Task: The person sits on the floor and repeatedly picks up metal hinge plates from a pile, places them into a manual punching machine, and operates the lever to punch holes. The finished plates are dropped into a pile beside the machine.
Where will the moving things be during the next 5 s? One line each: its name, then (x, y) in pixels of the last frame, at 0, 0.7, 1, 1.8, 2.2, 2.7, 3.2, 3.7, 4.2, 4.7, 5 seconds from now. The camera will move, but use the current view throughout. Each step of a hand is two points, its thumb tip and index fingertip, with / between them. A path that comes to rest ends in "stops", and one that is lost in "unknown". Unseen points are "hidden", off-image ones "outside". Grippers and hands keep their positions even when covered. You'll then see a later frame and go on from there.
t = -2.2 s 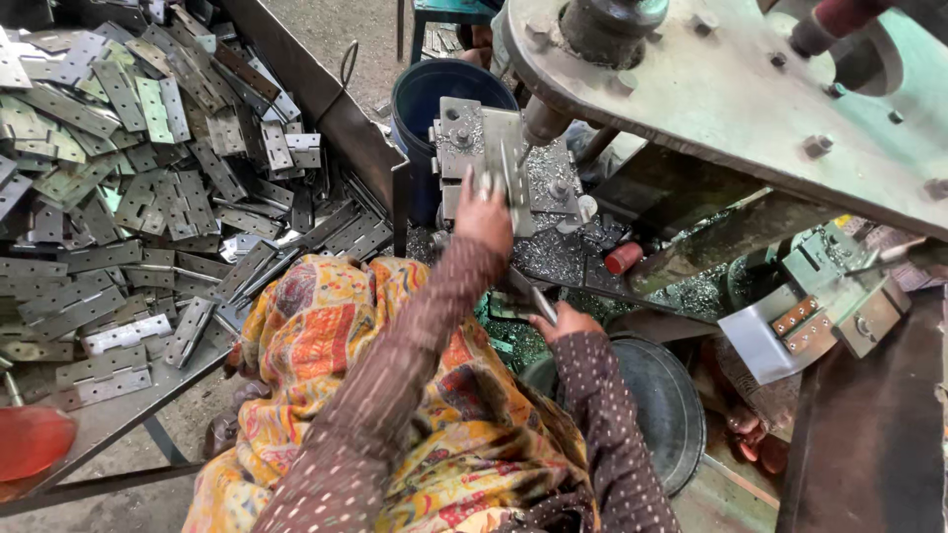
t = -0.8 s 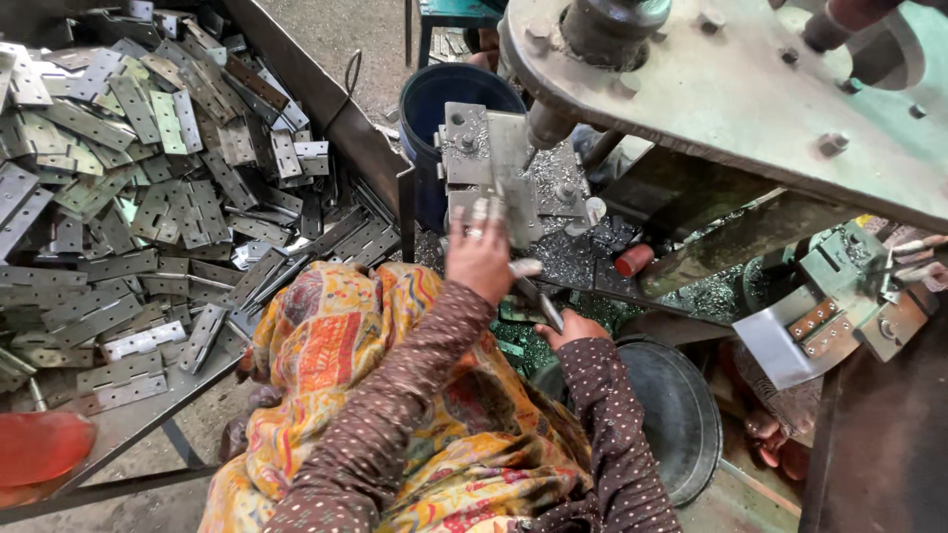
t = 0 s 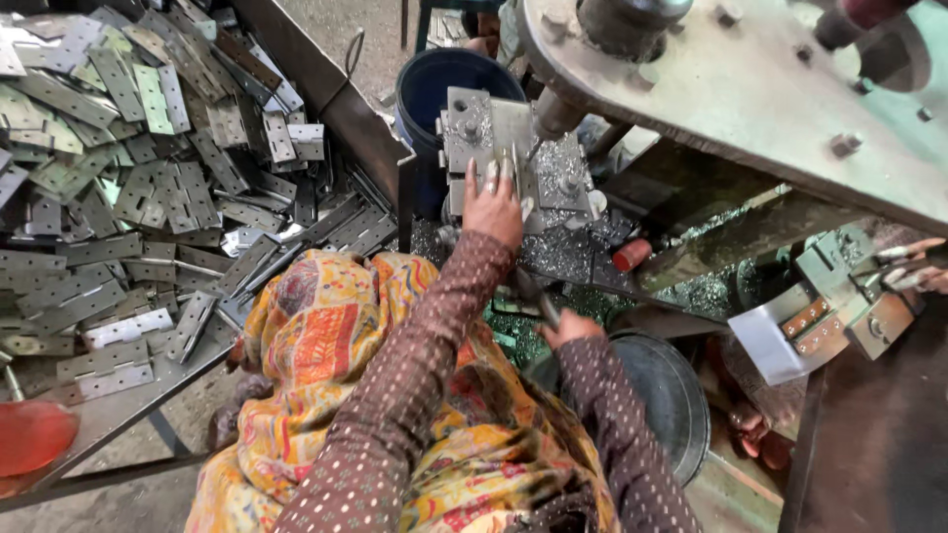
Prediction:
metal machine lever: (545, 306) (531, 317) (543, 305) (557, 297) (556, 294) (556, 302) (548, 305) (547, 304) (549, 304) (536, 322) (532, 324)
steel hinge plate: (510, 170) (507, 148) (506, 138) (513, 132) stops
steel hinge plate: (190, 326) (190, 326) (190, 326) (188, 328) (180, 325) (233, 283) (481, 185) (490, 194) (510, 200) (513, 190) (511, 168)
left hand: (511, 207)/(508, 202) (509, 195)/(499, 196) (509, 194)/(502, 192) (209, 319)/(183, 301) (198, 347)/(173, 311) (235, 298)/(231, 266) (475, 199)/(492, 167) (472, 219)/(458, 166) (523, 230)/(510, 214) (515, 219)/(509, 209) (512, 200)/(504, 194)
right hand: (537, 329)/(561, 329) (528, 340)/(548, 337) (534, 327)/(559, 326) (550, 320)/(579, 322) (548, 319)/(575, 320) (547, 325)/(571, 323) (539, 327)/(566, 328) (537, 325)/(565, 328) (538, 323)/(569, 322) (530, 340)/(546, 342) (525, 340)/(543, 340)

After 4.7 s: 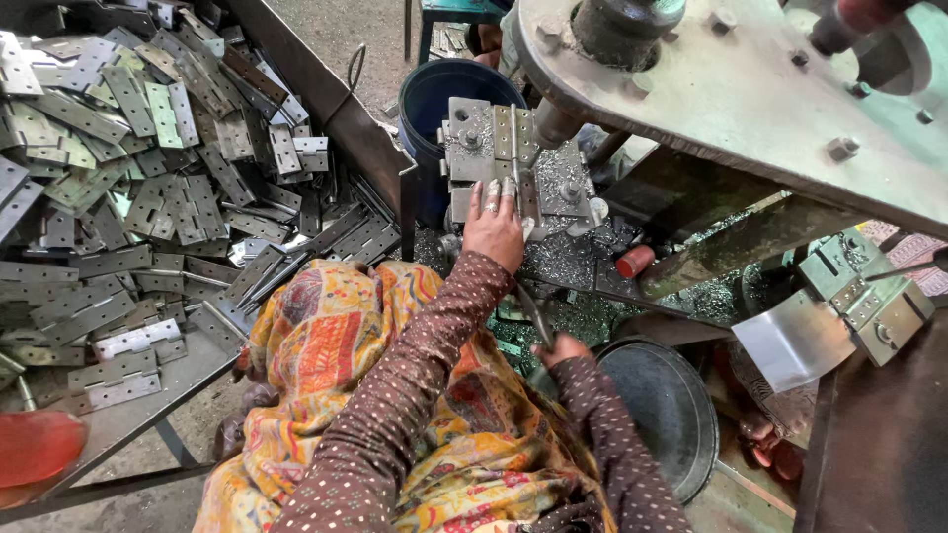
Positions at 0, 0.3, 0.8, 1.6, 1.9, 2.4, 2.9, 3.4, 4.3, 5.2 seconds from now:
metal machine lever: (538, 321) (534, 323) (534, 324) (537, 316) (535, 320) (540, 304) (544, 309) (546, 308) stops
steel hinge plate: (511, 190) (509, 167) (507, 159) (505, 158) (510, 153) (508, 156) (512, 155) (513, 156) (510, 171) (518, 184)
left hand: (515, 219)/(508, 209) (511, 200)/(504, 194) (506, 195)/(497, 201) (504, 202)/(496, 208) (510, 205)/(500, 209) (511, 195)/(496, 203) (511, 196)/(497, 206) (512, 205)/(502, 208) (507, 181)/(506, 176) (531, 230)/(509, 231)
right hand: (532, 340)/(549, 341) (527, 340)/(545, 340) (528, 339)/(552, 342) (528, 333)/(552, 331) (525, 334)/(552, 340) (531, 325)/(554, 328) (533, 333)/(558, 331) (538, 327)/(560, 329) (536, 326)/(562, 325) (541, 324)/(571, 323)

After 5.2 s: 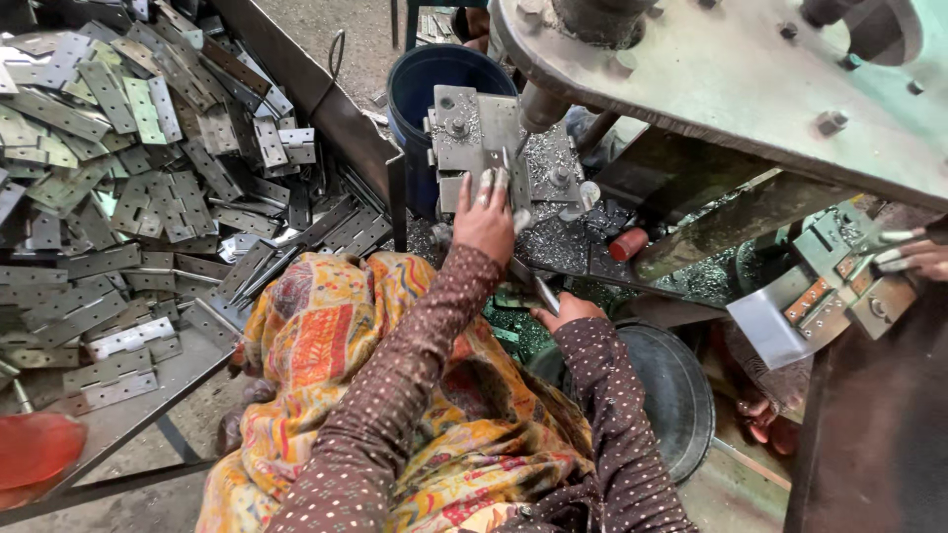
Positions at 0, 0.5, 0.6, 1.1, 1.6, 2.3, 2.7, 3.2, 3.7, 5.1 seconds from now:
metal machine lever: (544, 293) (530, 312) (529, 307) (530, 302) (534, 308) (545, 281) (578, 298) (602, 300) (557, 277) (548, 286)
steel hinge plate: (504, 173) (500, 168) (496, 171) (496, 149) (499, 134) stops
steel hinge plate: hidden hidden hidden hidden hidden hidden hidden hidden (89, 285) (505, 198)
left hand: (518, 219)/(497, 221) (504, 207)/(496, 202) (503, 206)/(496, 199) (509, 200)/(496, 208) (504, 189)/(495, 195) (529, 260)/(530, 241) (549, 285)/(554, 266) (557, 308)/(545, 286) (127, 266)/(103, 265) (516, 235)/(504, 199)
right hand: (533, 312)/(562, 311) (519, 334)/(539, 331) (526, 326)/(546, 325) (524, 323)/(548, 321) (525, 330)/(546, 326) (560, 286)/(570, 273) (584, 265)/(575, 257) (591, 269)/(589, 263) (572, 280)/(584, 274) (548, 302)/(563, 284)

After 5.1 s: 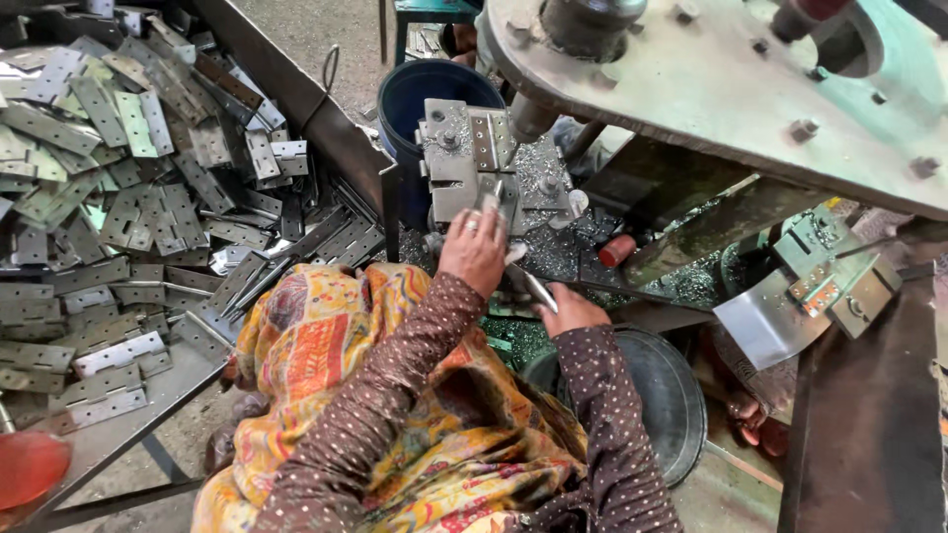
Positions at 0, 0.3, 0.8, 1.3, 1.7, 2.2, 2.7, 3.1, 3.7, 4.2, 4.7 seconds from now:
metal machine lever: (539, 292) (536, 283) (524, 313) (526, 313) (537, 301) (537, 299) (539, 299) (530, 320) (537, 303) (533, 300) (537, 309)
steel hinge plate: (496, 204) (499, 200) (497, 167) (496, 171) (495, 164) (493, 152) (497, 145) (494, 140) (510, 213) (477, 158) (473, 192)
left hand: (507, 241)/(495, 205) (516, 237)/(495, 224) (501, 209)/(494, 208) (500, 212)/(492, 205) (505, 205)/(492, 205) (498, 194)/(490, 198) (497, 194)/(491, 194) (493, 192)/(487, 197) (513, 242)/(513, 228) (492, 171)/(483, 158) (499, 230)/(458, 194)
right hand: (539, 308)/(554, 290) (535, 317)/(557, 300) (522, 331)/(542, 326) (523, 334)/(541, 330) (530, 326)/(552, 320) (529, 325)/(552, 318) (528, 326)/(552, 322) (521, 337)/(542, 328) (529, 313)/(550, 304) (524, 317)/(546, 308) (528, 320)/(551, 311)

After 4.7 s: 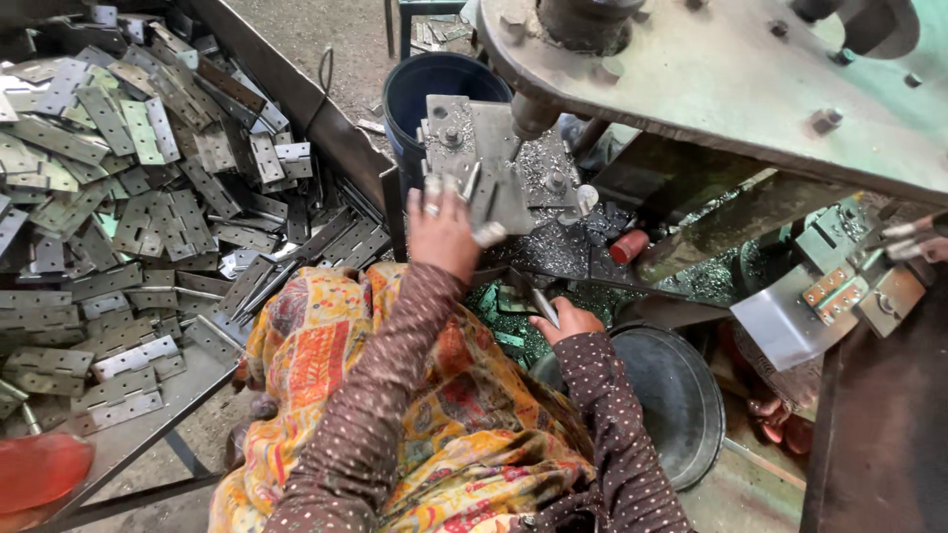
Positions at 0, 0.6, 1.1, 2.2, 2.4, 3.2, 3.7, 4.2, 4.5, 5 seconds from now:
metal machine lever: (542, 305) (531, 319) (537, 313) (539, 318) (549, 308) (563, 288) (566, 288) (552, 294) (541, 295) (540, 291)
steel hinge plate: (474, 188) (498, 174) (503, 155) (502, 130) (495, 126) stops
steel hinge plate: (135, 361) (135, 361) (135, 361) (135, 361) (135, 361) (135, 361) (123, 369) (231, 243) (456, 173) (501, 200)
left hand: (499, 227)/(458, 191) (501, 208)/(495, 185) (517, 184)/(509, 167) (505, 181)/(498, 185) (500, 208)/(499, 203) (105, 366)/(105, 332) (129, 370)/(135, 344) (235, 261)/(221, 242) (458, 204)/(452, 177) (515, 239)/(494, 224)
right hand: (533, 316)/(556, 307) (526, 332)/(547, 323) (533, 330)/(551, 321) (533, 332)/(552, 328) (538, 329)/(552, 327) (555, 313)/(586, 307) (558, 314)/(588, 305) (543, 314)/(569, 307) (531, 316)/(559, 308) (527, 315)/(562, 308)

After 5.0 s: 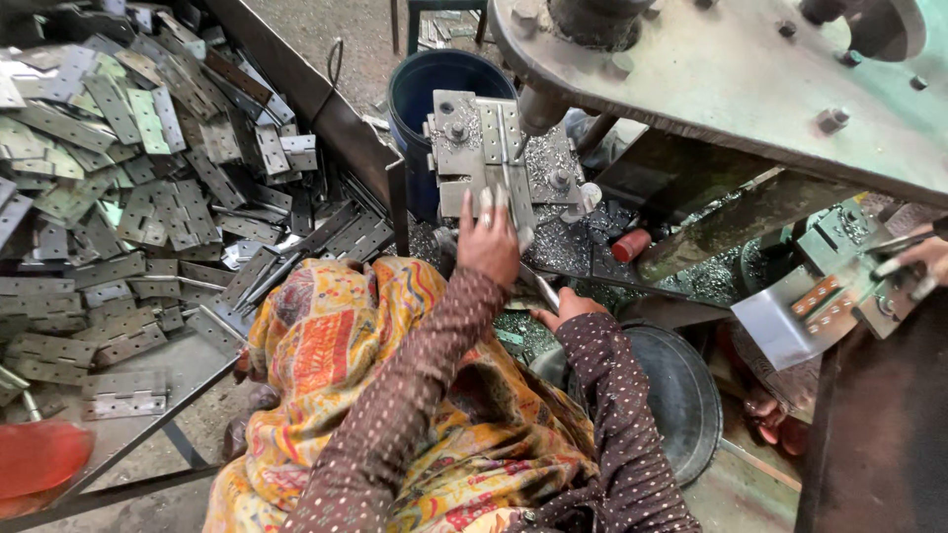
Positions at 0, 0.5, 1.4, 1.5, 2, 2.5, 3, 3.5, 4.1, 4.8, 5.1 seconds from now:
metal machine lever: (544, 292) (530, 314) (533, 313) (529, 320) (531, 315) (548, 295) (542, 295) (545, 297) (544, 302) (532, 318) (545, 298)
steel hinge plate: (507, 200) (499, 167) (497, 148) (495, 150) (497, 127) (510, 220) (490, 186) (472, 178) (502, 175) (502, 160) (501, 149)
left hand: (520, 239)/(499, 224) (507, 207)/(493, 201) (499, 186)/(490, 191) (500, 189)/(492, 193) (502, 169)/(493, 173) (514, 245)/(508, 228) (497, 193)/(491, 183) (475, 199)/(460, 168) (516, 200)/(499, 182) (518, 197)/(499, 193) (504, 198)/(495, 202)
right hand: (531, 316)/(565, 309) (524, 333)/(542, 321) (530, 329)/(551, 327) (524, 337)/(544, 330) (526, 330)/(547, 323) (535, 307)/(559, 300) (532, 309)/(559, 304) (534, 313)/(559, 310) (533, 320)/(557, 318) (525, 331)/(544, 327) (534, 322)/(557, 320)

